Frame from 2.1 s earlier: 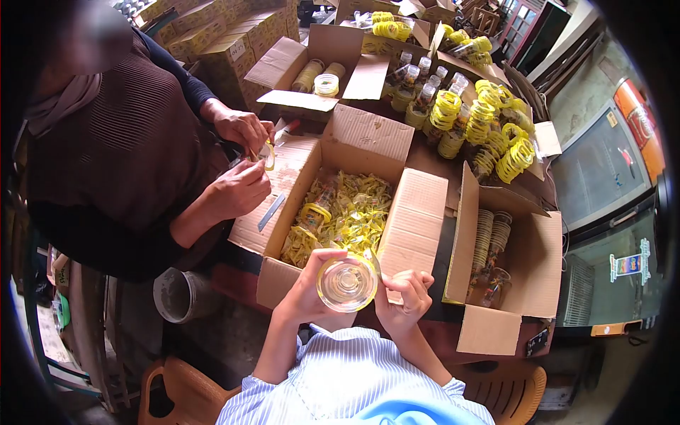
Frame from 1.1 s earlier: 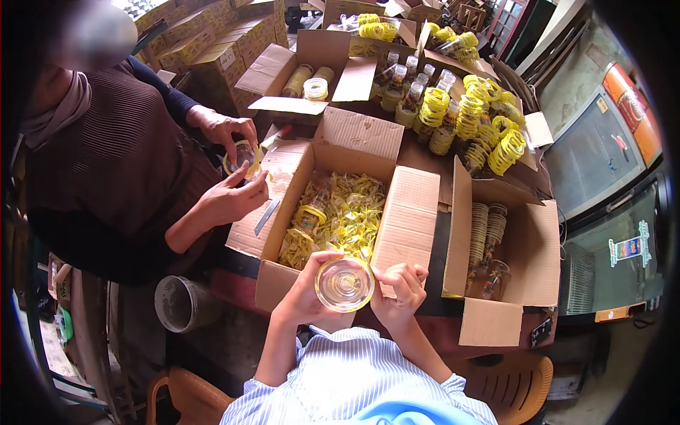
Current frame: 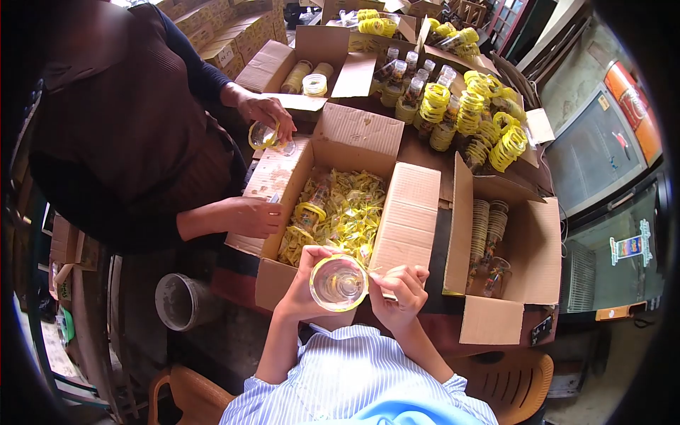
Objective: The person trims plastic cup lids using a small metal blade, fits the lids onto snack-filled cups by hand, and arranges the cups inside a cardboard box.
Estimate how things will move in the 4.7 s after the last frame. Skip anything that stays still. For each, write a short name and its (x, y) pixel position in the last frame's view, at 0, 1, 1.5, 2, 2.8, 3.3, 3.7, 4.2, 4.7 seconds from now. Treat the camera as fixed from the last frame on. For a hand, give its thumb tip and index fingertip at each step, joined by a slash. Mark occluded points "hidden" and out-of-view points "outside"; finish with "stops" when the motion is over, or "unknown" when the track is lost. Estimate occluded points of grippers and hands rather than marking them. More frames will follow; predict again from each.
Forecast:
clear plastic cup with thin yellow rim: (339, 284) (327, 278) (326, 273) (327, 268) (323, 261) (313, 264) (310, 259) (279, 257) (280, 249)
small metal blade: (380, 287) (386, 252) (391, 251) (395, 260) stops
left hand: (355, 307)/(331, 252) (328, 300)/(325, 236) (315, 281)/(315, 221) (320, 278)/(316, 223) (333, 278)/(304, 220) (326, 284)/(306, 221) (324, 276)/(314, 221) (294, 274)/(279, 223) (292, 266)/(274, 217)
right hand: (369, 277)/(374, 282) (385, 267)/(395, 254) (388, 257)/(397, 243) (349, 280)/(344, 266) (353, 265)/(354, 261) (342, 260)/(338, 251) (334, 266)/(333, 265) (329, 250)/(335, 246) (328, 251)/(350, 221)

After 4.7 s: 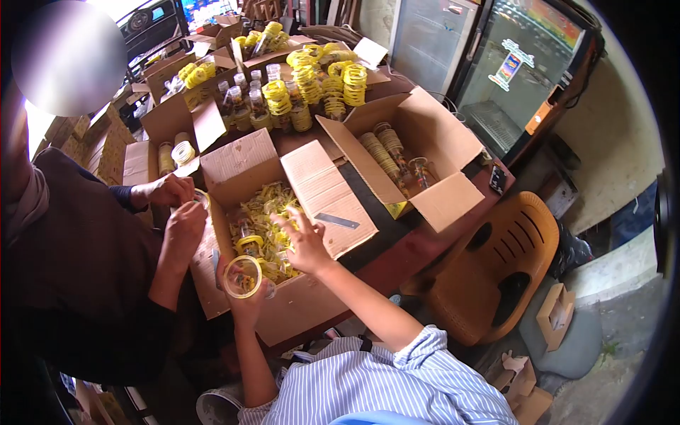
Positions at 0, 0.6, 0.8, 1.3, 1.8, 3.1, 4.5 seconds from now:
clear plastic cup with thin yellow rim: (245, 278) (262, 260) (276, 255) (320, 227) (346, 208) (309, 208) (410, 115)
short stack of trimmed cups: (392, 149) (392, 149) (392, 149) (392, 149) (392, 149) (391, 146) (429, 135)
left hand: (265, 284)/(222, 258) (283, 269)/(236, 248) (298, 263)/(252, 241) (331, 240)/(299, 220) (351, 219)/(326, 204) (322, 208)/(287, 205) (462, 111)/(431, 68)
right hand: (280, 252)/(276, 216) (346, 222)/(365, 198) (350, 219)/(360, 196) (338, 250)/(334, 239) (376, 211)/(377, 210) (388, 146)/(401, 135) (433, 160)/(441, 110)

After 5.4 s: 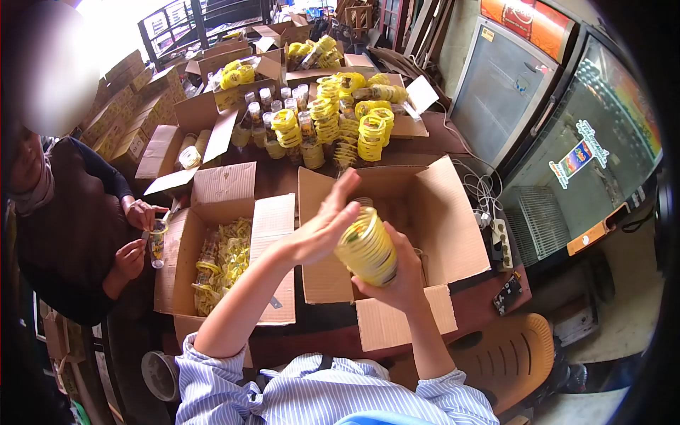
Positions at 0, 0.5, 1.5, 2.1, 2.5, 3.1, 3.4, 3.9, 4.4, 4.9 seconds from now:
short stack of trimmed cups: (368, 250) (395, 242) (392, 247) (392, 247) (392, 247) (390, 258) (387, 279) (386, 285) (391, 285) (399, 256)
clear printed plastic cup: hidden hidden (413, 259) (405, 188) (392, 213) (393, 228) hidden hidden hidden hidden
left hand: (357, 206)/(350, 171) (222, 286)/(239, 247) (192, 327)/(196, 303) (204, 334)/(199, 315) (208, 328)/(201, 315) (211, 334)/(206, 310) (376, 318)/(361, 262) (399, 305)/(378, 254) (398, 307)/(396, 268) (390, 279)/(371, 235)
right hand: (360, 277)/(388, 223) (382, 237)/(407, 225) (415, 266)/(417, 258) (411, 193)/(407, 185) (390, 205)/(385, 204) (384, 246)/(390, 223) (380, 299)/(387, 278) (373, 282)/(390, 253) (380, 287)/(398, 253) (393, 257)/(420, 227)

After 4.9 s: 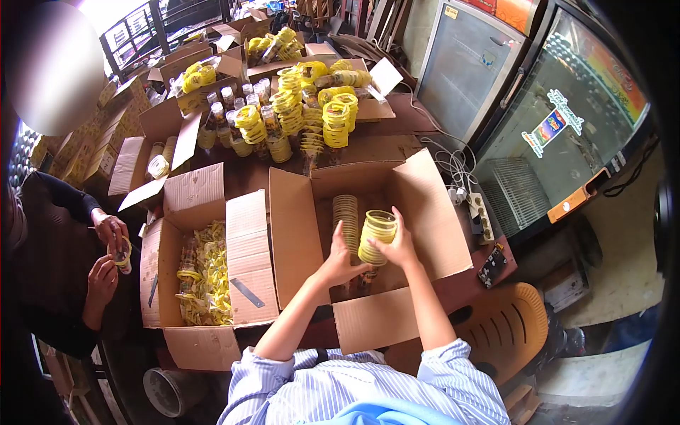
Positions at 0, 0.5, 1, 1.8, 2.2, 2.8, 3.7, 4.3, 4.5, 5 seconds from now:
short stack of trimmed cups: (375, 240) (374, 244) (356, 242) stops
stack of yellow-rimmed cups: (336, 124) (336, 124) (336, 124) (336, 124) (336, 124) (336, 124) (284, 116) (253, 159) (251, 156) (249, 162)
clear cup with torn yellow lid: hidden hidden hidden hidden hidden hidden (293, 89) (255, 149) (251, 150) (234, 124)
left hand: (369, 264)/(344, 222) (188, 332)/(175, 320) (184, 335)/(174, 326) (184, 286)/(173, 274) (219, 281)/(203, 265) (295, 316)/(298, 278) (292, 301)/(292, 265) (256, 183)/(235, 160) (261, 168)/(239, 146) (257, 166)/(241, 147)
right hand: (369, 241)/(394, 209) (363, 223)/(386, 213) (293, 248)/(294, 232) (241, 297)/(241, 277) (306, 264)/(315, 244) (314, 146)/(321, 124) (295, 109)/(302, 93) (256, 164)/(260, 157) (251, 164)/(252, 156) (242, 129)/(240, 121)

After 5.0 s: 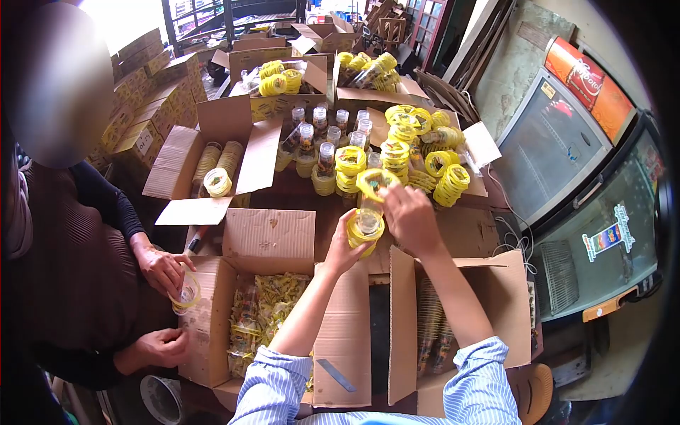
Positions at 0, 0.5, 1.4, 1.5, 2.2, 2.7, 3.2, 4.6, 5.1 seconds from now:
stack of yellow-rimmed cups: (363, 233) (369, 226) (380, 272) stops
clear cup with torn yellow lid: (374, 194) (397, 205) (393, 254) (376, 282) (288, 419) outside outside (256, 414) (271, 417)
left hand: (373, 241)/(354, 210) (377, 246)/(365, 210) (343, 235)/(325, 208) (341, 279)/(329, 243) (293, 420)/(273, 400) outside/(289, 413) outside/(282, 413) (276, 417)/(240, 409) (289, 416)/(253, 399)
right hand: (384, 205)/(385, 193) (410, 213)/(412, 198) (416, 260)/(418, 245) (399, 290)/(403, 276) outside/(305, 417) (291, 422)/(289, 418) (278, 423)/(279, 420) (273, 382)/(276, 377) (270, 412)/(267, 408)

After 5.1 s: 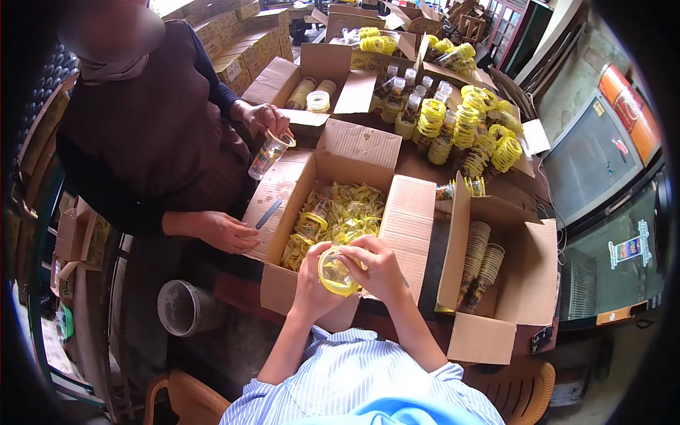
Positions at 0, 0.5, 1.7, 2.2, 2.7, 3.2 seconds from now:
clear cup with torn yellow lid: (340, 270) (352, 273) (341, 296) (332, 328) (315, 336) (243, 291)
left hand: (352, 281)/(331, 244) (361, 281)/(352, 257) (347, 308)/(343, 281) (330, 343)/(334, 314) (322, 355)/(332, 321) (275, 299)/(247, 270)
right hand: (343, 260)/(345, 251) (353, 259)/(353, 254) (334, 284)/(354, 276) (334, 314)/(349, 316) (329, 314)/(336, 327) (400, 256)/(390, 262)

